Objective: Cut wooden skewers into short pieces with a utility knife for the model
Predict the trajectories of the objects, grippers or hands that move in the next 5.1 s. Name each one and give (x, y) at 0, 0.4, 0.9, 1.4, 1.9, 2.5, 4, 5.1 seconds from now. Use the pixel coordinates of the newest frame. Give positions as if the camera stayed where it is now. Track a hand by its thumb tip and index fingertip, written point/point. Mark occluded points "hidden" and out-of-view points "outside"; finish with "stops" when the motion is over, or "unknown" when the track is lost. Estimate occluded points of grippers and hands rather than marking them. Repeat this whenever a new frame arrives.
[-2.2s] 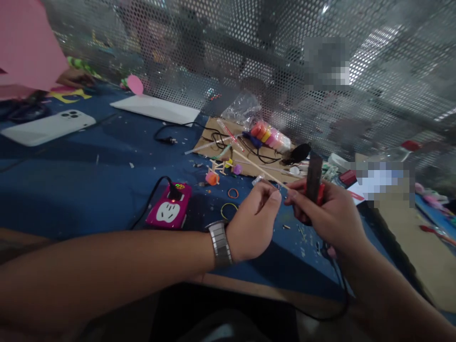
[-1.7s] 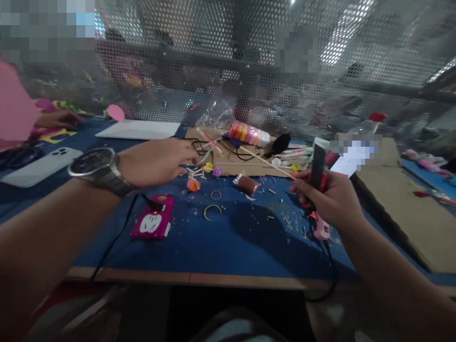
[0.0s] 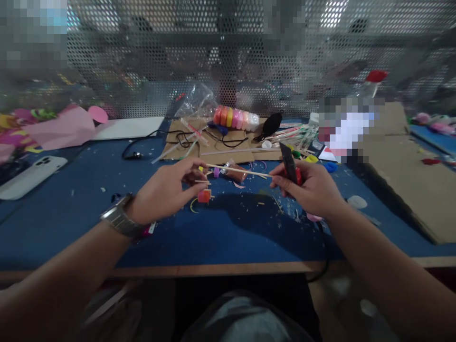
red and black utility knife: (291, 169) (275, 174) (274, 173) (275, 172) (274, 173) (250, 230) (217, 225) (219, 221)
wooden skewer: (240, 170) (233, 180) (229, 182) (230, 181) (231, 182) (235, 183) stops
left hand: (209, 185)/(208, 168) (200, 185)/(199, 180) (199, 184)/(199, 183) (200, 184)/(199, 185) stops
right hand: (268, 177)/(271, 177) (257, 181)/(259, 182) (255, 181)/(258, 181) (257, 181)/(259, 180) (257, 179)/(259, 179) (240, 192)/(227, 214) (209, 198)/(211, 204) (209, 199)/(212, 186)

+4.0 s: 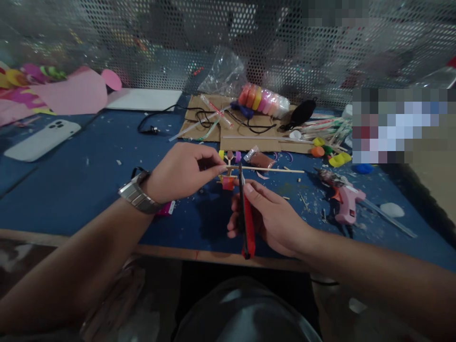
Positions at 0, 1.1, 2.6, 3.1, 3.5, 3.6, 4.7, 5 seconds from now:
red and black utility knife: (246, 214) (247, 209) (247, 211) (246, 211) (246, 212) (246, 212) (291, 214) (307, 211)
wooden skewer: (265, 169) (267, 167) (261, 168) (262, 168) (265, 167) (265, 167) (316, 155) (339, 154)
left hand: (228, 167)/(224, 171) (227, 168)/(223, 171) (225, 169)/(225, 171) (224, 170)/(226, 172) (224, 170)/(226, 172) (224, 169)/(226, 171) (266, 169)/(259, 171) (288, 167)/(281, 170)
right hand: (240, 183)/(237, 190) (240, 184)/(239, 171) (240, 183)/(239, 171) (237, 184)/(240, 170) (238, 185)/(241, 169) (237, 185)/(241, 169) (289, 192)/(276, 168) (304, 190)/(288, 167)

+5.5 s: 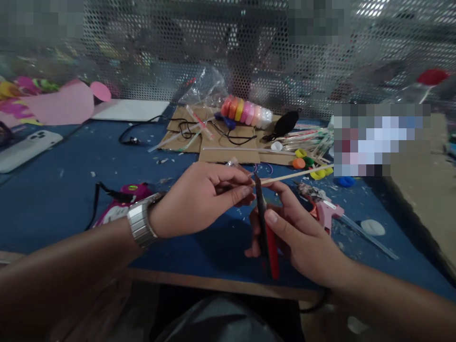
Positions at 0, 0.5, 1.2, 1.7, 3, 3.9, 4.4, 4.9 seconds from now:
red and black utility knife: (266, 228) (261, 230) (259, 231) (260, 230) (262, 228) (259, 235) (294, 209) (295, 210)
wooden skewer: (294, 175) (282, 177) (282, 186) (279, 181) (273, 180) (263, 149) (268, 157) (299, 222)
left hand: (255, 190)/(260, 194) (246, 191)/(249, 201) (243, 195)/(240, 208) (242, 191)/(242, 203) (240, 192)/(241, 202) (227, 169)/(226, 175) (230, 178)/(226, 176) (239, 199)/(238, 196)
right hand: (261, 211)/(255, 188) (260, 216)/(249, 199) (255, 213)/(243, 208) (256, 214)/(246, 229) (256, 204)/(251, 234) (254, 210)/(241, 220) (285, 191)/(280, 195) (311, 208)/(281, 217)

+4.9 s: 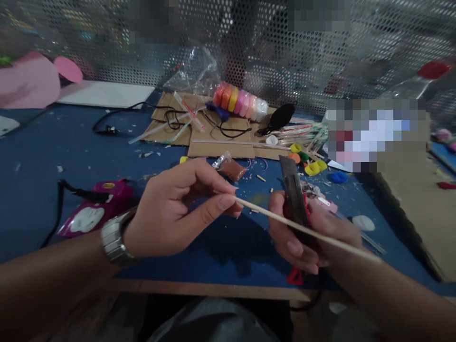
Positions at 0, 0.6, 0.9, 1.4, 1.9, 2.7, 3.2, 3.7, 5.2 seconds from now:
red and black utility knife: (297, 214) (285, 221) (283, 218) (272, 223) (272, 218) (273, 218) (273, 216) (276, 210) (282, 207)
wooden skewer: (303, 229) (272, 236) (265, 231) (234, 233) (219, 204) (227, 209) (234, 214) (242, 230) (240, 250)
left hand: (233, 201)/(232, 198) (234, 188)/(236, 194) (240, 201)/(239, 193) (242, 199)/(245, 212) (241, 198)/(225, 222) (245, 206)/(228, 236) (243, 214)/(246, 234) (254, 245)/(258, 248) (255, 231)/(246, 249)
right hand: (317, 213)/(281, 222) (276, 254)/(262, 226) (274, 251)/(265, 233) (267, 247)/(254, 230) (265, 220)/(256, 218) (267, 213)/(257, 219) (266, 208)/(256, 214) (266, 205)/(263, 217) (269, 212)/(269, 215)

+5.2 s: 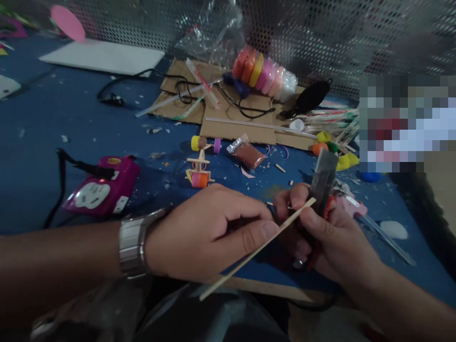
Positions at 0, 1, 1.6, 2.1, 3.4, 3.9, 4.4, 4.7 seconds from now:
red and black utility knife: (318, 204) (314, 200) (315, 198) (315, 200) (325, 193) (331, 191) (355, 181) (360, 178)
wooden skewer: (259, 248) (314, 233) (314, 231) (319, 237) (288, 213) (284, 209) (287, 200) (284, 201)
small stick model with colorful cap wheels: (202, 162) (202, 167) (230, 189) (241, 197) (238, 194) stops
left hand: (280, 229)/(265, 247) (192, 159)/(192, 164) (229, 189)/(225, 192) (244, 201)/(239, 204) (248, 196)/(238, 202) (237, 201)/(223, 208) (235, 202)/(228, 204) (233, 207)/(231, 200)
right hand: (301, 209)/(296, 211) (295, 187)/(299, 194) (293, 186)/(297, 194) (286, 198)/(291, 195) (285, 224)/(288, 209) (305, 219)/(303, 205) (315, 198)/(318, 196) (318, 201)/(323, 198)

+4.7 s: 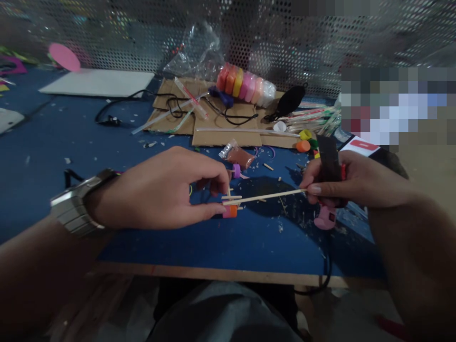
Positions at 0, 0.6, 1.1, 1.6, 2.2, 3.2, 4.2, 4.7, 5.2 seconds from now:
red and black utility knife: (331, 168) (328, 178) (329, 178) (328, 180) (326, 178) (326, 176) (329, 162) (335, 215) (269, 268)
left hand: (225, 205)/(223, 199) (223, 203)/(221, 204) (222, 203)/(220, 204) (224, 202)/(220, 204) (223, 203)/(220, 203) (236, 206)/(224, 205) (237, 205)/(222, 207) (235, 205)/(225, 208) (236, 203)/(221, 206)
right hand: (299, 192)/(305, 189) (298, 193)/(295, 194) (300, 193)/(296, 196) (300, 196)/(291, 195) (297, 194)/(292, 195) (298, 194)/(290, 193) (311, 154)/(295, 169) (350, 191)/(296, 216) (258, 215)/(247, 216)

